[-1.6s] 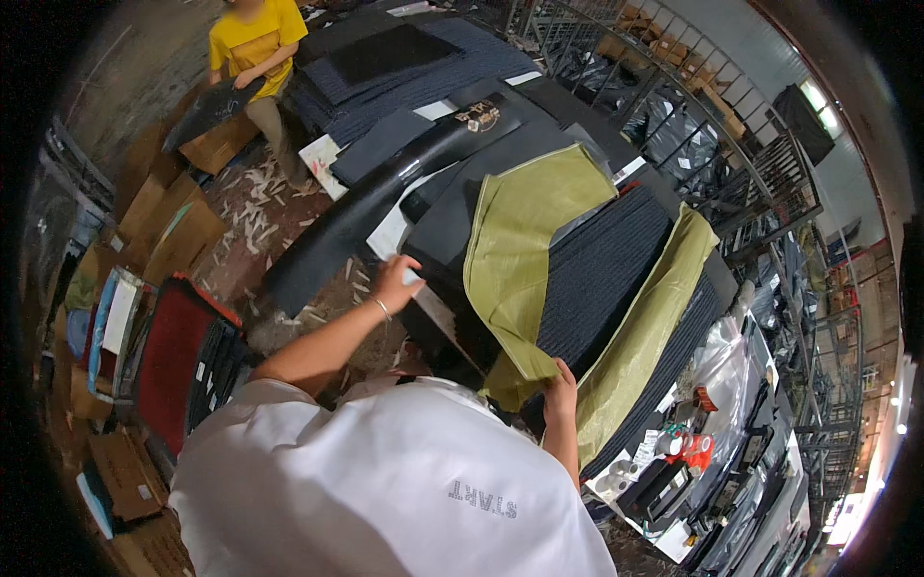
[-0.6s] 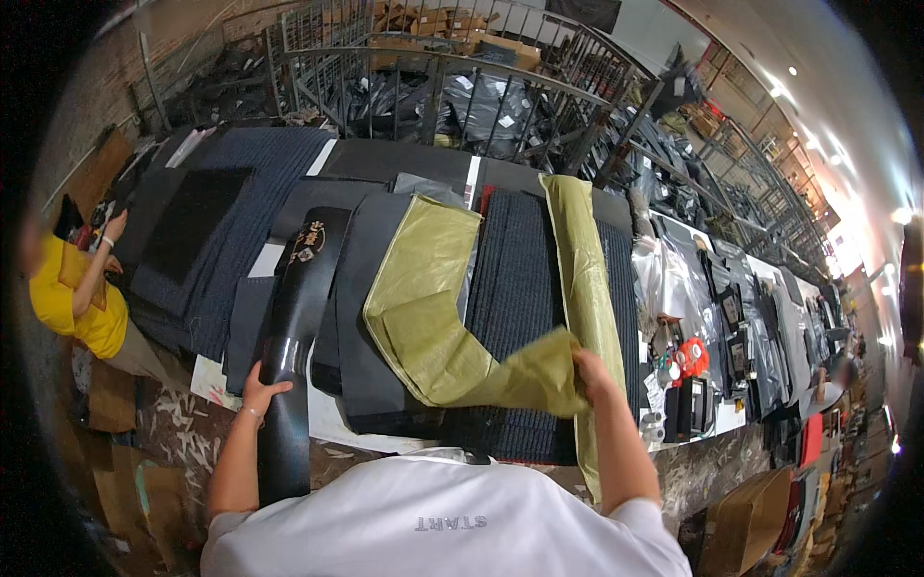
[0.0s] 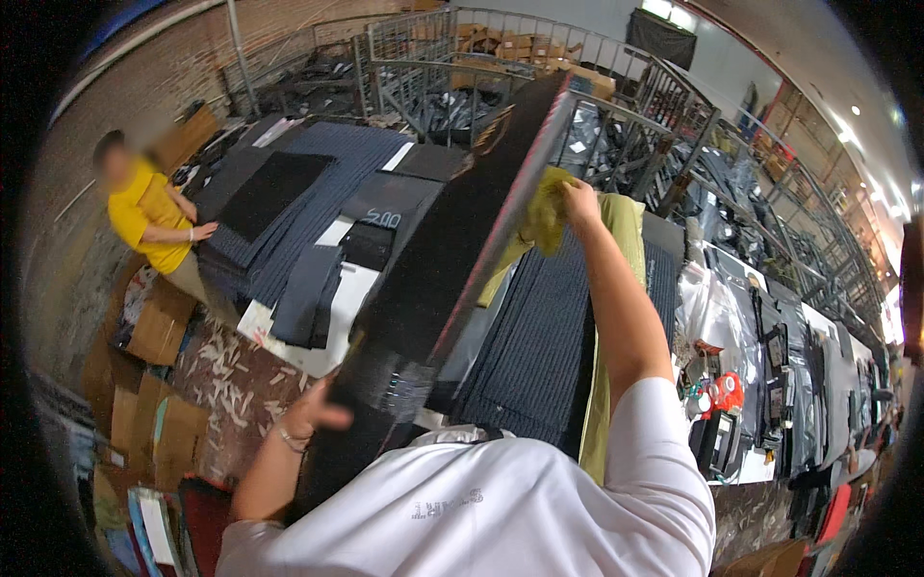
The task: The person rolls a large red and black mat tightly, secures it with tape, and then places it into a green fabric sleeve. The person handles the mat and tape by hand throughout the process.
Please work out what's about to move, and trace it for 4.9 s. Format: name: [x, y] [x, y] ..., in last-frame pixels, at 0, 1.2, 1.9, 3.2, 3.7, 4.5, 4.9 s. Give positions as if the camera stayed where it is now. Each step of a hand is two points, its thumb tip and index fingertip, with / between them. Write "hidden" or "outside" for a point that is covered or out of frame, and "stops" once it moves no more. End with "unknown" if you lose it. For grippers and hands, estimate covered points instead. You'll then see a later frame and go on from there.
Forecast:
rolled black and red mat: [419, 325] [462, 391] [462, 384] [586, 187] [559, 144] [583, 144] [569, 147]
green woven fabric sleeve: [531, 224] [482, 251] [477, 245] [636, 230] [490, 155] [518, 99] [508, 92]
left hand: [353, 404]/[372, 372] [397, 437]/[411, 428] [385, 439]/[406, 410] [515, 302]/[505, 211] unknown
right hand: [560, 180]/[555, 185] [586, 153]/[583, 160] [566, 244]/[567, 236] [732, 70]/[721, 55] [701, 33]/[678, 23] [700, 46]/[700, 35] [716, 37]/[718, 34]

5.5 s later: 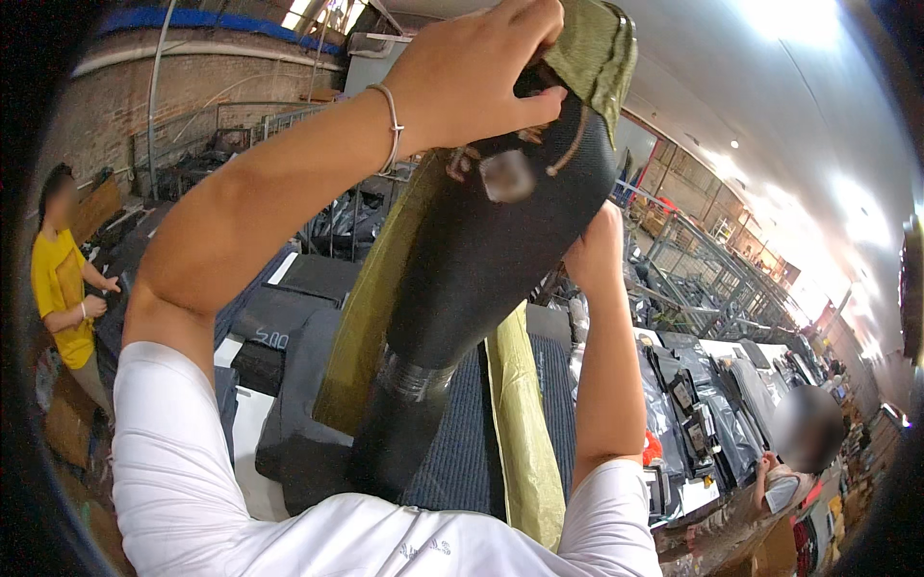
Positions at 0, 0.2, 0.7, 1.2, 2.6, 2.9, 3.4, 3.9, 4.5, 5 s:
rolled black and red mat: [455, 296] [441, 279] [421, 273] [391, 367] hidden [478, 475] [508, 516] [504, 504] hidden hidden
green woven fabric sleeve: [390, 260] [368, 259] [476, 81] [425, 196] [500, 320] [512, 386] [555, 425] [558, 409] [543, 427] [572, 470]
left hand: [546, 82]/[542, 41] [531, 61]/[536, 40] [405, 145]/[412, 125] [327, 279]/[331, 261] [353, 451]/[355, 437] [446, 472]/[454, 475] [484, 502]/[483, 502] [477, 508]/[474, 517] [476, 462]/[490, 478] [572, 415]/[599, 428]
right hand: [553, 216]/[551, 194] [537, 202]/[534, 184] [561, 176]/[564, 170] [478, 318]/[479, 313] [417, 461]/[417, 456] [509, 463]/[507, 459] [530, 515]/[523, 498] [519, 487]/[513, 484] [476, 535]/[477, 535] outside

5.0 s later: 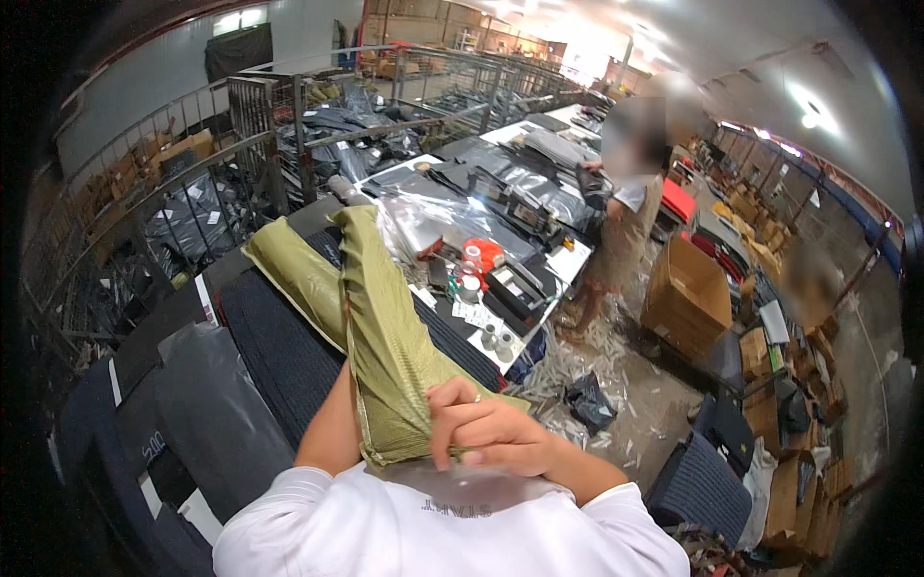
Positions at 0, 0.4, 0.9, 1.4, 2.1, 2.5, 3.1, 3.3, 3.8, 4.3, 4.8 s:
green woven fabric sleeve: [387, 339] [392, 349] [322, 365] [336, 393] [341, 379] [347, 409] [357, 418] [346, 406] [344, 392] [336, 409] [334, 401]
left hand: [365, 284]/[403, 275] [304, 302]/[330, 290] [380, 465]/[399, 455] [408, 488]/[402, 488] [423, 471]/[420, 477] [427, 506]/[397, 504] [452, 507]/[435, 500] [479, 506]/[471, 509] [459, 484]/[438, 477] [449, 462]/[438, 467] [473, 442]/[471, 447]
right hand: [471, 468]/[487, 465] [554, 433]/[551, 449] [423, 469]/[414, 478] [454, 490]/[443, 495] [471, 447]/[456, 452] [486, 481]/[467, 446] [492, 474]/[486, 470] [498, 474]/[494, 468] [491, 446]/[481, 438] [485, 424]/[462, 434] [443, 466]/[440, 466]

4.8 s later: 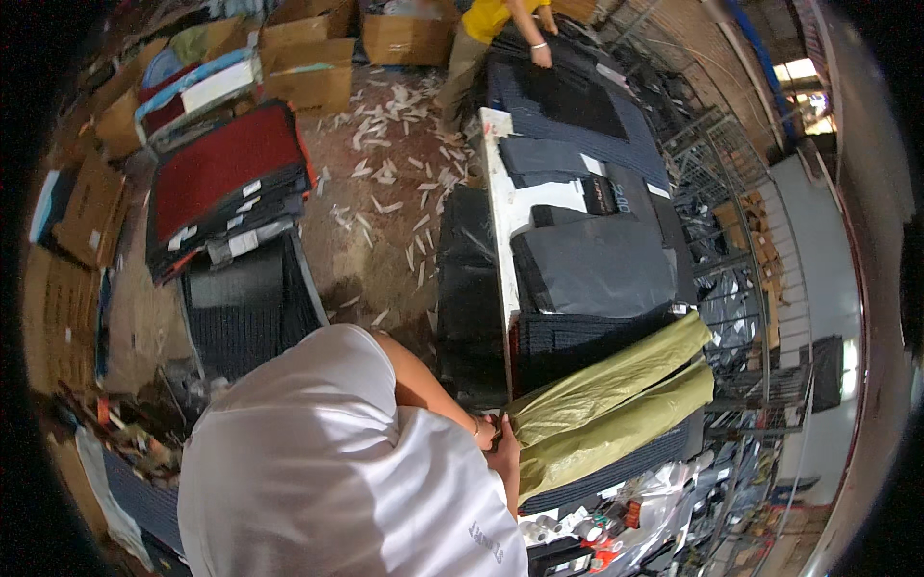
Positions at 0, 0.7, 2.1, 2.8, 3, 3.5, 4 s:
green woven fabric sleeve: [614, 378] [614, 385] [628, 373] [631, 354] [625, 357] [652, 340] [649, 348]
left hand: [498, 456]/[488, 451] [506, 456]/[526, 466] [512, 428]/[529, 435] [513, 392]/[535, 397] [519, 400]/[534, 406] [721, 136]/[774, 213] [624, 138]/[739, 190]
right hand: [496, 418]/[489, 415] [518, 464]/[520, 461] [500, 434]/[549, 434] [502, 379]/[559, 399] [513, 389]/[545, 423] [520, 399]/[529, 409] [524, 393]/[534, 400]

